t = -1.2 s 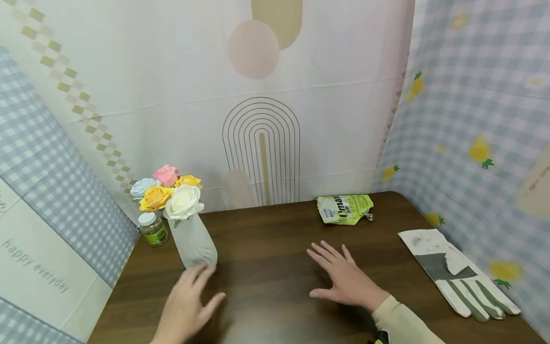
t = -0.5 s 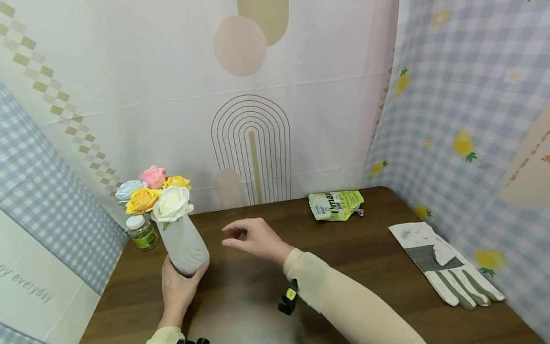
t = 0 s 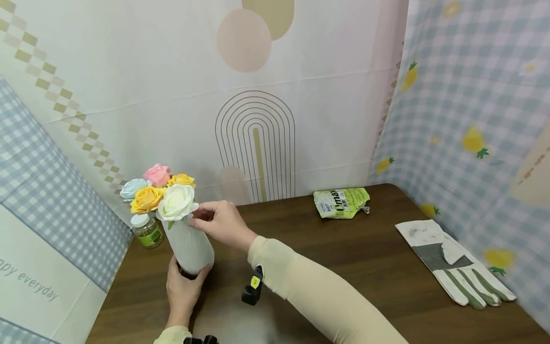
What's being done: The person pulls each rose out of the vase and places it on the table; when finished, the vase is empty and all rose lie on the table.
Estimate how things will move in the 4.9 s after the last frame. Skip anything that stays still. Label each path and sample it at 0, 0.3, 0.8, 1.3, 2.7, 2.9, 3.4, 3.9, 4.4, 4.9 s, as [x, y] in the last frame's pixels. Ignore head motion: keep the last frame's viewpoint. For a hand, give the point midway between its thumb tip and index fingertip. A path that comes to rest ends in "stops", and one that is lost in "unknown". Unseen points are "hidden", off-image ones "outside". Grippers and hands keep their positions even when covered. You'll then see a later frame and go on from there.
white rose: [177, 203] [177, 202] [175, 203] [170, 203] [190, 183] [189, 184] [194, 177] [198, 171] [194, 177] [200, 171]
right hand: [190, 219] [184, 215] [181, 209] [175, 213] [186, 198] [186, 195] [187, 193] [187, 185] stops

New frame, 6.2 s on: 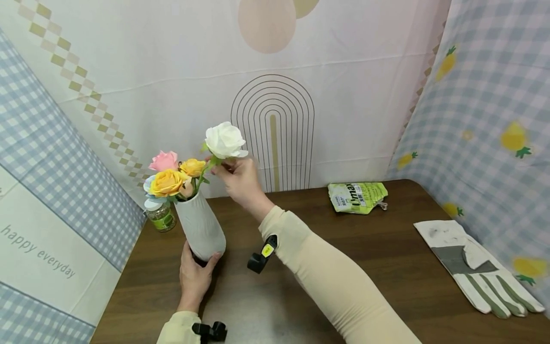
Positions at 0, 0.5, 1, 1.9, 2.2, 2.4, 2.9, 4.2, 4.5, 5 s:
white rose: [224, 141] [255, 133] [339, 126] [400, 208] [390, 214] [388, 212] [381, 216] [379, 222] stops
right hand: [212, 163] [236, 146] [310, 141] [390, 222] [386, 232] [388, 232] [389, 237] [386, 241] [386, 240] [390, 237]

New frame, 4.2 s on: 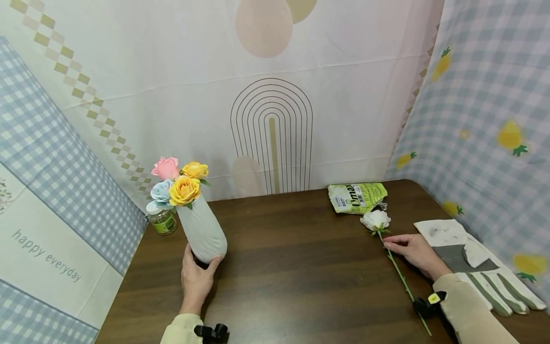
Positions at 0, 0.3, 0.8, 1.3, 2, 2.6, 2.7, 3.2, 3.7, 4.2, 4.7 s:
yellow rose: [184, 191] [184, 191] [184, 191] [184, 191] [184, 191] [185, 190] [184, 190] [182, 189] [185, 170] [195, 177] [205, 163]
right hand: [385, 241] [386, 240] [389, 237] [352, 208] [201, 202] [191, 205] [191, 206] [189, 202] [187, 185] [196, 191] [202, 179]

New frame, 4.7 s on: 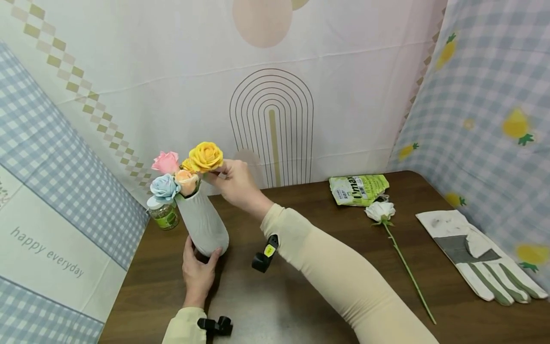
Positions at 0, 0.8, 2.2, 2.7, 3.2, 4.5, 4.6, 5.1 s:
yellow rose: [205, 158] [353, 142] [362, 192] [360, 201] [358, 209] [359, 214] stops
right hand: [202, 174] [322, 154] [366, 214] [365, 224] [366, 229] [366, 233] [366, 231] [335, 208]

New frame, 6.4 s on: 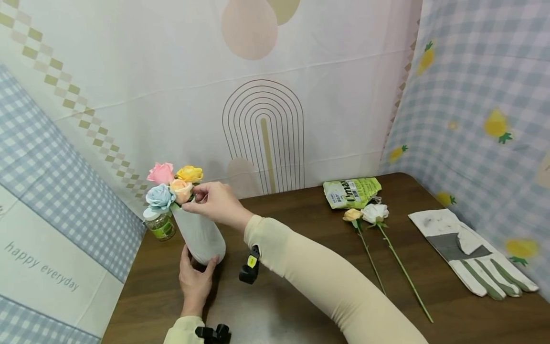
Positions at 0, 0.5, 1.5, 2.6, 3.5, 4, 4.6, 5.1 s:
peach rose: [180, 190] [178, 188] [190, 175] [188, 194] [194, 170] [199, 173] [192, 172] [217, 162]
right hand: [189, 201] [186, 198] [190, 182] [192, 207] [190, 183] [191, 189] [194, 191] [201, 179]

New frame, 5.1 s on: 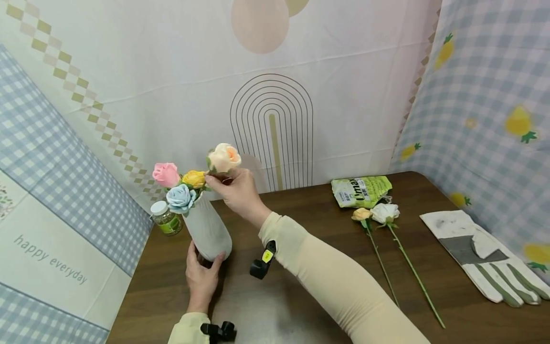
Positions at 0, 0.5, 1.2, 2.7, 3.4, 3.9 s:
peach rose: [224, 159] [267, 152] [366, 178] [344, 220] stops
right hand: [208, 176] [243, 161] [338, 192] [354, 239] stops

